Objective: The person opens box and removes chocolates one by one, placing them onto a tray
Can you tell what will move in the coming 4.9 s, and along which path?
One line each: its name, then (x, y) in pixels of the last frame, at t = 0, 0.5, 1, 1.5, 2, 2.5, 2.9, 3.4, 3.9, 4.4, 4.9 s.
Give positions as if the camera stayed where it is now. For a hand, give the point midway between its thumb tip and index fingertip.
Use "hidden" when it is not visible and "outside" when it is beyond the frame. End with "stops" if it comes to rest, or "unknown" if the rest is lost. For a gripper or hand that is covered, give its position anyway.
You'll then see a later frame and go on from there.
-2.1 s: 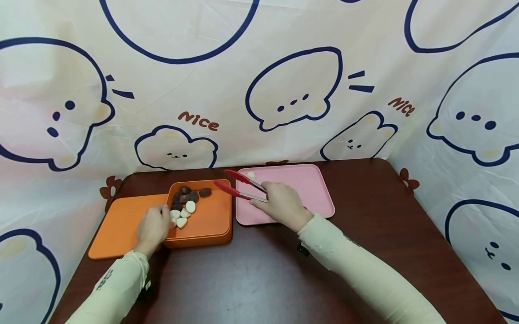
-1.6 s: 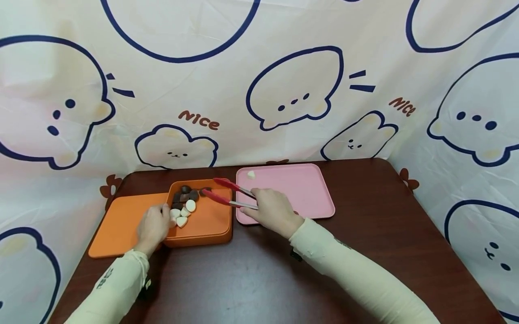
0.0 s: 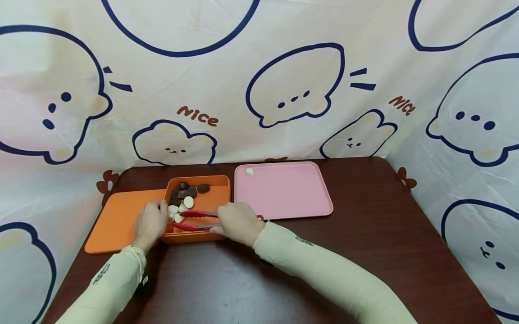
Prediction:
red-tipped metal tongs: (206, 221) (203, 219) (203, 217) (212, 213) (210, 215) (213, 214) (217, 211) (224, 206) (235, 201) (250, 196) (261, 190)
white heart-shaped chocolate: (178, 218) (178, 218) (179, 215) (185, 213) (186, 212) (187, 210) (189, 204) (191, 197) (202, 189) (218, 183) (230, 178)
right hand: (212, 227) (209, 225) (208, 224) (214, 220) (215, 222) (218, 221) (223, 218) (228, 213) (240, 210) (255, 205) (264, 201)

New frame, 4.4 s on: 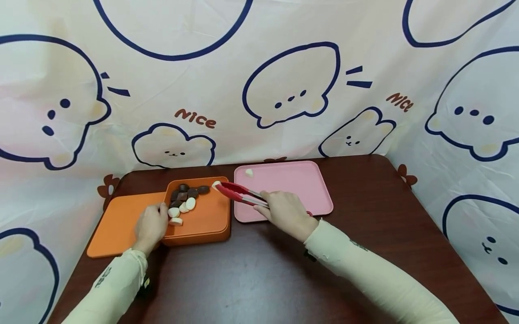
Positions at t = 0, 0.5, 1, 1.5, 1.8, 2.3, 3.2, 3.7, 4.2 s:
red-tipped metal tongs: (248, 196) (260, 190) (271, 186) (279, 183) (281, 182) (281, 182) (285, 178) (282, 176) (266, 181)
white heart-shaped chocolate: (217, 184) (229, 179) (242, 177) (255, 175) (256, 174) (257, 172) (260, 170) hidden hidden
right hand: (254, 206) (263, 201) (272, 196) (279, 195) (280, 194) (281, 193) (286, 190) (283, 189) (267, 193)

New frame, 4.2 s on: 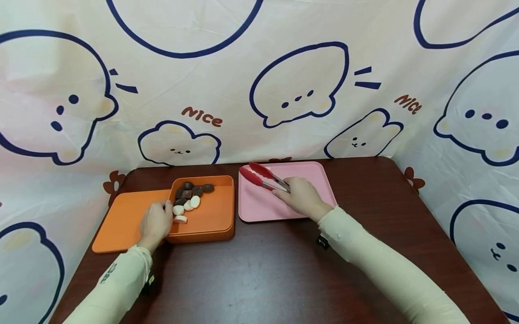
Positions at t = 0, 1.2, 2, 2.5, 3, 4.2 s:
red-tipped metal tongs: (272, 181) (241, 204) (226, 210) (222, 209) (220, 207) (227, 204)
right hand: (272, 193) (244, 214) (231, 218) (226, 217) (222, 214) (230, 210)

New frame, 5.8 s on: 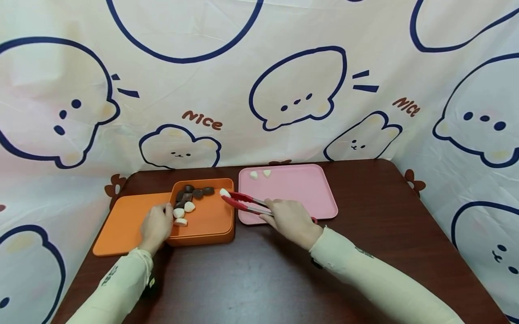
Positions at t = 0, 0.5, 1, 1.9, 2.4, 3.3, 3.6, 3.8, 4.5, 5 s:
red-tipped metal tongs: (254, 205) (266, 202) (284, 193) (296, 186) (299, 182) (281, 180) (268, 187) (261, 193) (230, 206) (222, 209)
white oval chocolate: (225, 193) (238, 187) (258, 177) (274, 172) (276, 171) (278, 173) stops
right hand: (260, 214) (271, 212) (286, 204) (296, 197) (300, 192) (284, 192) (273, 199) (266, 203) (236, 214) (226, 213)

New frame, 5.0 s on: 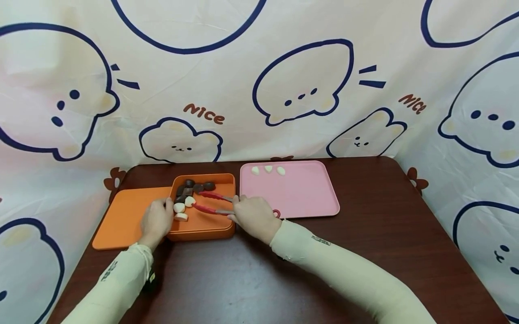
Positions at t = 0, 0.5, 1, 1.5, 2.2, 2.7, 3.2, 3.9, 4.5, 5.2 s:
red-tipped metal tongs: (224, 205) (217, 207) (215, 206) (218, 206) (225, 207) (233, 202) (248, 201) (278, 195) (296, 187) (312, 184)
white heart-shaped chocolate: (190, 202) (190, 202) (189, 201) (190, 197) (194, 196) (201, 189) (218, 186) (249, 177) (269, 172) (289, 167)
right hand: (227, 209) (217, 210) (217, 210) (221, 211) (229, 213) (239, 211) (255, 211) (279, 204) (296, 199) (312, 194)

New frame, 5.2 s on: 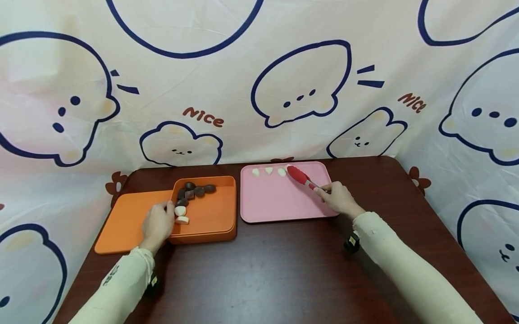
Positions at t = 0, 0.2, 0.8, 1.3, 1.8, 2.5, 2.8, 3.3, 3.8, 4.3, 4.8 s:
red-tipped metal tongs: (312, 184) (313, 184) (316, 183) (319, 181) (312, 181) (297, 183) (288, 187) (273, 192) (258, 198) (245, 206) (233, 211)
right hand: (312, 195) (315, 196) (318, 195) (321, 194) (315, 193) (299, 196) (291, 199) (278, 204) (263, 209) (251, 214) (239, 220)

